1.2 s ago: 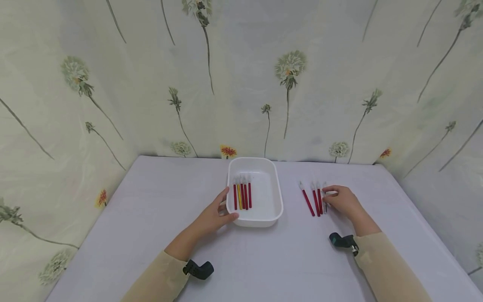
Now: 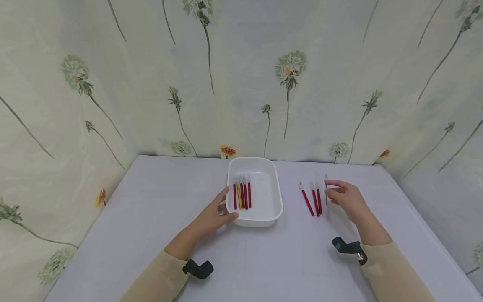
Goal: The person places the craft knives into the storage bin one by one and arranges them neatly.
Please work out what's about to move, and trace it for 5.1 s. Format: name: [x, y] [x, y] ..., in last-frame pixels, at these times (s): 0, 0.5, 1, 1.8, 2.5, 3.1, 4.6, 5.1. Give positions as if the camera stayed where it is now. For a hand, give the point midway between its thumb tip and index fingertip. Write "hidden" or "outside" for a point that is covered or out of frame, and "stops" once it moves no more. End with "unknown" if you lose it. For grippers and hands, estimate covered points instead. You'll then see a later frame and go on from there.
silver craft knife: [326, 190] [317, 187] [304, 185] [280, 186] [264, 184] [254, 186] stops
right hand: [331, 184] [322, 180] [310, 178] [286, 179] [270, 178] [261, 182] stops

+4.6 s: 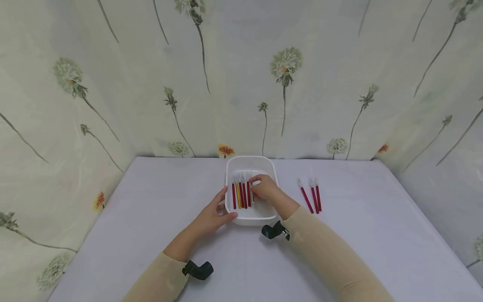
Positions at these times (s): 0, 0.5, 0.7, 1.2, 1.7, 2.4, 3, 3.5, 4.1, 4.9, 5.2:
silver craft knife: [252, 187] [252, 188] [252, 191] [256, 192] [263, 192] stops
right hand: [259, 184] [260, 185] [260, 185] [261, 181] [271, 179] [295, 180] [318, 184] [323, 189] stops

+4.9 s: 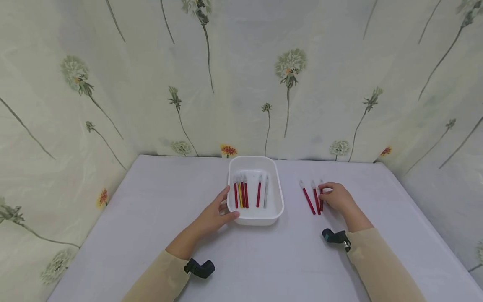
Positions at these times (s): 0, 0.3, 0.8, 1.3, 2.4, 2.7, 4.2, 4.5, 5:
red craft knife: [321, 195] [322, 195] [322, 196] [321, 195] [303, 187] [290, 185] [252, 186] stops
right hand: [326, 191] [326, 191] [327, 192] [325, 188] [307, 180] [295, 178] [259, 181] stops

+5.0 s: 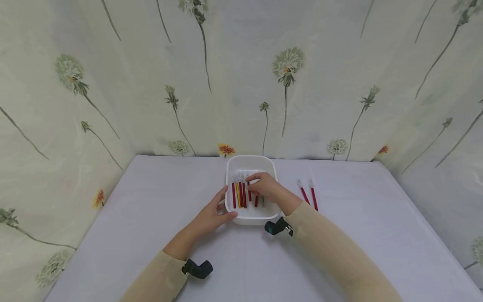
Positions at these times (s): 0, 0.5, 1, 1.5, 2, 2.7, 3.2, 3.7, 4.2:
right hand: [256, 183] [255, 183] [255, 183] [256, 184] [258, 180] [270, 178] [285, 177] [306, 179] [316, 184]

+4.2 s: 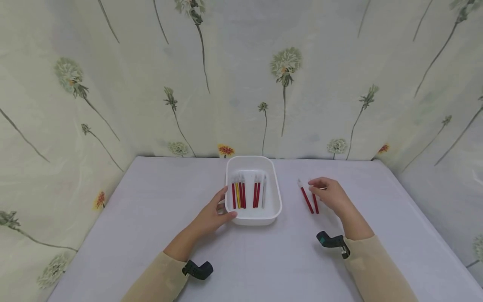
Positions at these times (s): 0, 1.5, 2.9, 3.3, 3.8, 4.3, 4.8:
red craft knife: [314, 196] [314, 196] [314, 195] [312, 191] [304, 188] [295, 184] [283, 180]
right hand: [316, 184] [318, 193] [318, 189] [316, 185] [309, 181] [300, 178] [288, 175]

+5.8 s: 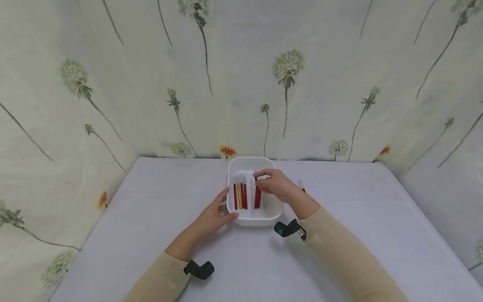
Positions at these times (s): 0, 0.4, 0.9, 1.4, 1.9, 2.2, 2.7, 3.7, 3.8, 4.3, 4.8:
right hand: [264, 178] [258, 181] [256, 183] [256, 184] [256, 184] [257, 184] [257, 184] [259, 182] [261, 181] [272, 177] [292, 181]

